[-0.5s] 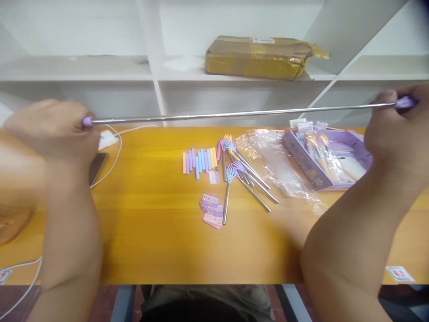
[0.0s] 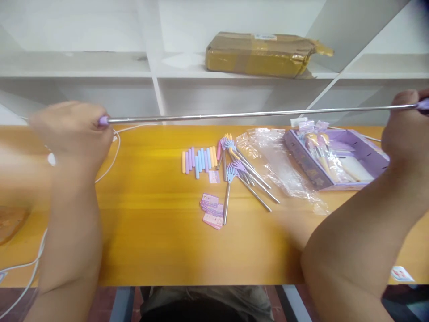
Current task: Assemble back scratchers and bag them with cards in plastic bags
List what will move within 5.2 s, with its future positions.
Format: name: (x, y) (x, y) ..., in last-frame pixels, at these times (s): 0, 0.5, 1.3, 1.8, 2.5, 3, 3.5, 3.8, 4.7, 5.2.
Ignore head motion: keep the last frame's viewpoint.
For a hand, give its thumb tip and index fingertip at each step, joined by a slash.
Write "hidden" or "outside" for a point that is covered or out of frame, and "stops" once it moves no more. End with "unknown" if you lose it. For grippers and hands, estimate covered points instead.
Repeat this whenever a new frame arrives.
purple telescopic back scratcher: (258, 114) (248, 119) (190, 157) (169, 157) (154, 147) (206, 189) (211, 192) (218, 185) (239, 177) (232, 197)
clear plastic bag: hidden hidden hidden hidden (301, 179) (217, 223) (215, 212) (210, 207) (199, 209) (168, 171)
left hand: (95, 128)/(102, 132) (132, 131)/(132, 142) (175, 161)/(173, 166) (166, 161)/(167, 162) (156, 154)/(156, 153) (204, 214)/(212, 196) (215, 217)/(221, 216) (212, 222)/(214, 224) (198, 212)/(195, 211) (179, 175)/(177, 180)

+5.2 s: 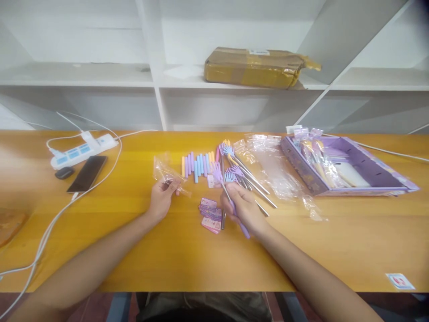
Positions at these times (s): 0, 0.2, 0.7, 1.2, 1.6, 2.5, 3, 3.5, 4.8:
purple telescopic back scratcher: (230, 200) (221, 207) (214, 206) (217, 204) (217, 204) (204, 191) (187, 196) (182, 190) (185, 182)
clear plastic bag: (168, 175) (168, 179) (170, 179) (172, 179) (172, 178) (162, 178) (161, 185) (172, 184) (183, 177)
left hand: (178, 179)/(176, 184) (180, 180)/(178, 187) (183, 184)/(180, 190) (184, 185)/(183, 190) (187, 187)/(185, 191) (183, 184)/(181, 189) (191, 192)/(194, 195) (190, 189)/(193, 192) (196, 199)/(197, 205)
right hand: (227, 184)/(216, 188) (214, 196)/(206, 203) (212, 203)/(206, 211) (213, 203)/(207, 205) (215, 203)/(208, 204) (219, 195)/(217, 180) (211, 207)/(208, 191) (211, 204)/(211, 205) (210, 218)/(204, 212)

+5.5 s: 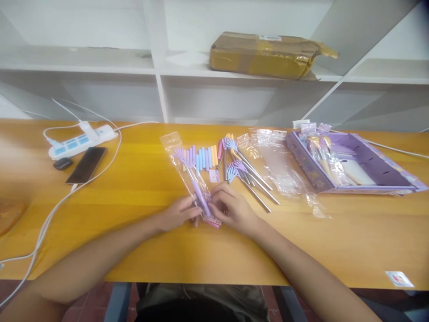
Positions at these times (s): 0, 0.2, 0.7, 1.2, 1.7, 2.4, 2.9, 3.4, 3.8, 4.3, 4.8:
purple telescopic back scratcher: (194, 182) (194, 183) (195, 183) (196, 183) (200, 183) (203, 285) (205, 289) stops
clear plastic bag: (188, 175) (191, 176) (193, 178) (193, 174) (198, 173) (203, 272) stops
purple printed card: hidden hidden hidden hidden hidden (211, 198) (210, 197) (216, 191) (209, 205) (206, 213) (203, 213)
left hand: (204, 210)/(205, 211) (211, 222)/(211, 209) (208, 214)/(207, 212) (209, 213)/(205, 218) (203, 208)/(203, 215) (216, 229)/(211, 230) (212, 217)/(210, 220) (208, 207)/(205, 208) (206, 204)/(204, 203) (207, 207)/(204, 205) (204, 205)/(206, 203)
right hand: (210, 205)/(213, 207) (208, 206)/(214, 208) (208, 208)/(213, 208) (207, 205)/(214, 203) (209, 209)/(213, 207) (224, 220)/(229, 227) (212, 201)/(213, 194) (221, 187)/(224, 190) (215, 203)/(218, 202) (211, 210)/(214, 209) (209, 210)/(212, 208)

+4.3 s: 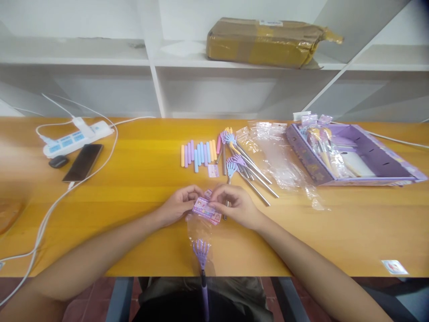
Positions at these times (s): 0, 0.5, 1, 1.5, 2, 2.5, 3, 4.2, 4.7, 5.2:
purple telescopic back scratcher: (204, 284) (205, 283) (205, 284) (205, 282) (205, 283) (204, 283) (204, 282) (204, 282) (205, 274) (203, 267)
clear plastic bag: (202, 266) (204, 264) (204, 265) (205, 264) (205, 264) (204, 264) (204, 263) (204, 263) (205, 260) (204, 255)
purple printed card: (204, 208) (201, 208) (203, 203) (201, 209) (203, 210) (203, 218) (202, 220) (203, 224) (205, 214) (207, 203)
left hand: (205, 202)/(202, 200) (202, 200)/(204, 199) (203, 202)/(204, 199) (202, 200)/(204, 198) (203, 200)/(205, 199) (204, 200)/(205, 199) (204, 200)/(204, 197) (204, 200)/(204, 197) (205, 229)/(210, 199) (207, 226)/(208, 193)
right hand: (209, 205)/(212, 204) (207, 205)/(210, 203) (210, 202)/(212, 199) (207, 206)/(207, 203) (210, 204)/(204, 204) (210, 207)/(203, 207) (215, 205)/(203, 211) (207, 212)/(202, 191) (205, 215)/(205, 208) (211, 200)/(210, 201)

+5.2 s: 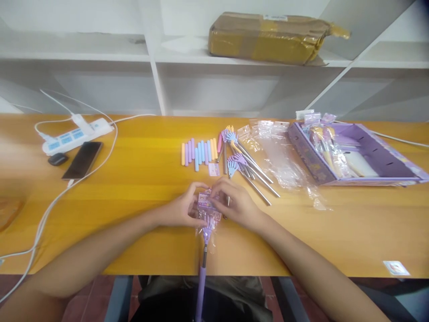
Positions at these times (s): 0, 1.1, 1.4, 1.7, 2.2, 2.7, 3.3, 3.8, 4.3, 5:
purple telescopic back scratcher: (203, 266) (200, 263) (199, 264) (199, 267) (194, 276) (194, 284) (287, 242) outside (331, 150) hidden
clear plastic bag: (204, 254) (201, 253) (201, 253) (200, 256) (196, 264) (197, 270) (295, 234) outside (327, 144) hidden
purple printed card: (207, 202) (206, 202) (206, 202) (206, 205) (207, 215) (205, 225) (339, 188) outside (327, 121) (331, 119)
left hand: (207, 225)/(208, 191) (205, 200)/(204, 198) (206, 203)/(203, 198) (207, 209)/(204, 202) (203, 217)/(202, 222) (190, 230)/(199, 242) (179, 183)/(184, 194) (187, 189)/(194, 192) (187, 192)/(194, 194) (185, 179)/(188, 177)
right hand: (211, 199)/(211, 199) (207, 204)/(209, 204) (205, 206)/(205, 191) (206, 210)/(201, 192) (215, 226)/(221, 233) (194, 294)/(198, 290) (282, 238)/(267, 243) (382, 117)/(388, 119) (320, 138)/(334, 146) (231, 183)/(231, 183)

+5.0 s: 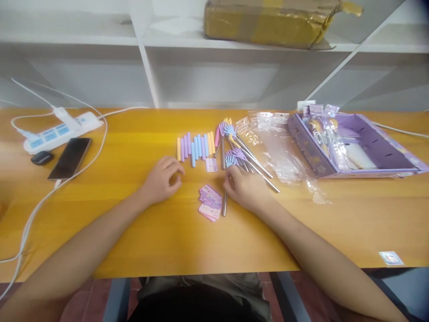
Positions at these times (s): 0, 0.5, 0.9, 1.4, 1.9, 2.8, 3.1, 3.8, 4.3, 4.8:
orange handle sleeve: (179, 149) (179, 149) (174, 148) (167, 155) (166, 153) (194, 172) (195, 176) (193, 176) (193, 176) (184, 136)
metal back scratcher with orange claw: (249, 152) (249, 152) (249, 152) (249, 147) (249, 150) (249, 168) (253, 170) (254, 171) (253, 171) (293, 111)
left hand: (181, 177)/(185, 174) (177, 167)/(180, 153) (175, 165)/(177, 157) (161, 159)/(160, 151) (162, 157)/(168, 160) (185, 177)/(190, 172) (186, 179)/(190, 180) (186, 178)/(189, 179) (186, 178)/(187, 183) (172, 140)/(175, 150)
right hand: (229, 179)/(230, 179) (258, 157)/(259, 157) (255, 159)/(257, 161) (258, 155)/(258, 157) (258, 153)/(254, 154) (250, 159)/(244, 168) (251, 160)/(245, 171) (248, 161)/(245, 173) (249, 161)/(243, 173) (286, 103)/(274, 127)

